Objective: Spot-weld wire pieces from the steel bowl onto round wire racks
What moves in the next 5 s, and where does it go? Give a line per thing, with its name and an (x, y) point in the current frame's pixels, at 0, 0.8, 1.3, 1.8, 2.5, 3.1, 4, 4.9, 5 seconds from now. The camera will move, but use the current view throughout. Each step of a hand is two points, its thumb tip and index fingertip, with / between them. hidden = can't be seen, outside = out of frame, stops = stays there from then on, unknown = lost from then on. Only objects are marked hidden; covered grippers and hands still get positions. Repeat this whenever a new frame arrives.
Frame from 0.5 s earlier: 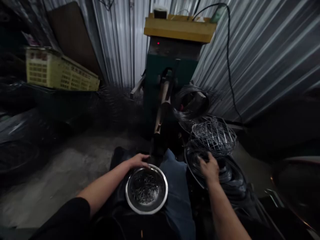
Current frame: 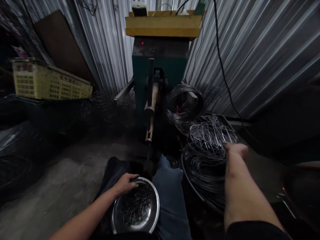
round wire rack: (213, 141) (220, 143) (152, 149) (150, 148) (144, 152) (146, 147) (145, 137) hidden hidden
left hand: (137, 185)/(142, 177) (149, 178)/(144, 151) (140, 157)/(136, 137) (140, 150)/(138, 133) (136, 144)/(136, 134) (135, 139)/(131, 129) (134, 140)/(127, 135) unknown

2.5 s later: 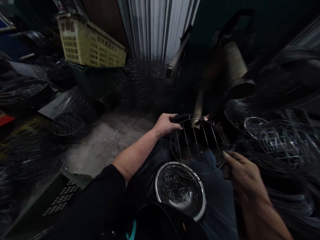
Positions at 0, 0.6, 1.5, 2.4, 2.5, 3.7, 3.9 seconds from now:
round wire rack: (199, 141) (200, 134) (198, 122) hidden hidden (198, 108) (198, 108)
left hand: (184, 128)/(181, 114) (183, 121)/(176, 107) (183, 122)/(170, 114) unknown
right hand: (220, 149)/(221, 155) (221, 131)/(225, 136) (180, 182)/(175, 182) (202, 134)/(202, 134) (202, 133)/(202, 133) (202, 126)/(204, 128) (203, 126)/(205, 127)

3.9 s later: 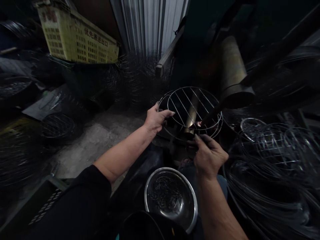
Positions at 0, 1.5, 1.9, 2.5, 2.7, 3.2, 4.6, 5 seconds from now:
round wire rack: (190, 113) hidden hidden (195, 121) (192, 118) (190, 115) (195, 114) (193, 114)
right hand: (195, 134)/(197, 135) (166, 186)/(161, 187) (176, 187)/(178, 187) (207, 180)/(209, 174) (200, 144)/(203, 141) (194, 136)/(196, 136) (195, 135)/(196, 134) (173, 169)/(169, 167)

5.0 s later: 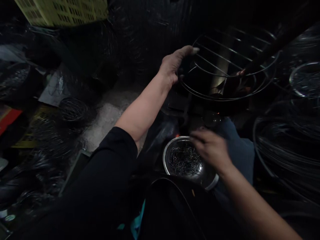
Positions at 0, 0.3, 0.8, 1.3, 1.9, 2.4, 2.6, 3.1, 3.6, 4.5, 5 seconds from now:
round wire rack: (224, 62) (223, 64) (219, 65) (223, 69) (221, 61) (224, 60) (225, 57) (230, 54) (229, 56) (233, 62) (221, 62)
right hand: (193, 136)/(187, 135) (174, 155)/(171, 157) (201, 152)/(197, 148) (199, 168)/(191, 170) (219, 95)/(222, 91) (227, 90)/(226, 91) (226, 88)/(226, 90) (228, 87)/(228, 89) (231, 82)/(231, 84) (226, 97)/(227, 95) (183, 156)/(177, 157)

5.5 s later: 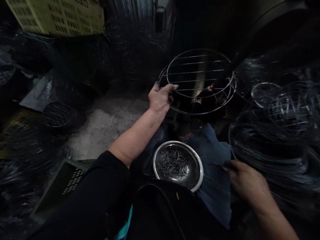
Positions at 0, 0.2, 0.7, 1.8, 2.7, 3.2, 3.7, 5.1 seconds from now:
round wire rack: (198, 80) (200, 80) (199, 81) (202, 73) (202, 78) (199, 78) (197, 79) (196, 86)
left hand: (180, 82)/(166, 79) (181, 81)/(167, 80) (183, 85)/(168, 85) (183, 76)/(171, 74) (181, 76)/(170, 69) unknown

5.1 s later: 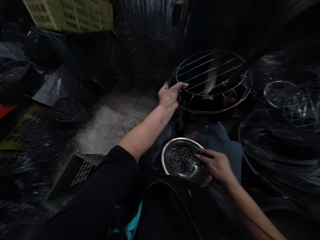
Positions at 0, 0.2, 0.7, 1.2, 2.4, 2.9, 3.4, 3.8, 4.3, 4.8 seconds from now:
round wire rack: (210, 81) (210, 80) (210, 83) (210, 81) (212, 71) (214, 74) (214, 74) (217, 69) (219, 68) (220, 68)
left hand: (189, 81)/(175, 76) (188, 83)/(176, 76) (190, 82)/(174, 77) (189, 83)/(174, 77) (196, 77)/(179, 71) (197, 75)/(179, 71) (197, 77)/(178, 71) (199, 77)/(180, 67) (201, 73)/(186, 65) (201, 69)/(188, 64)

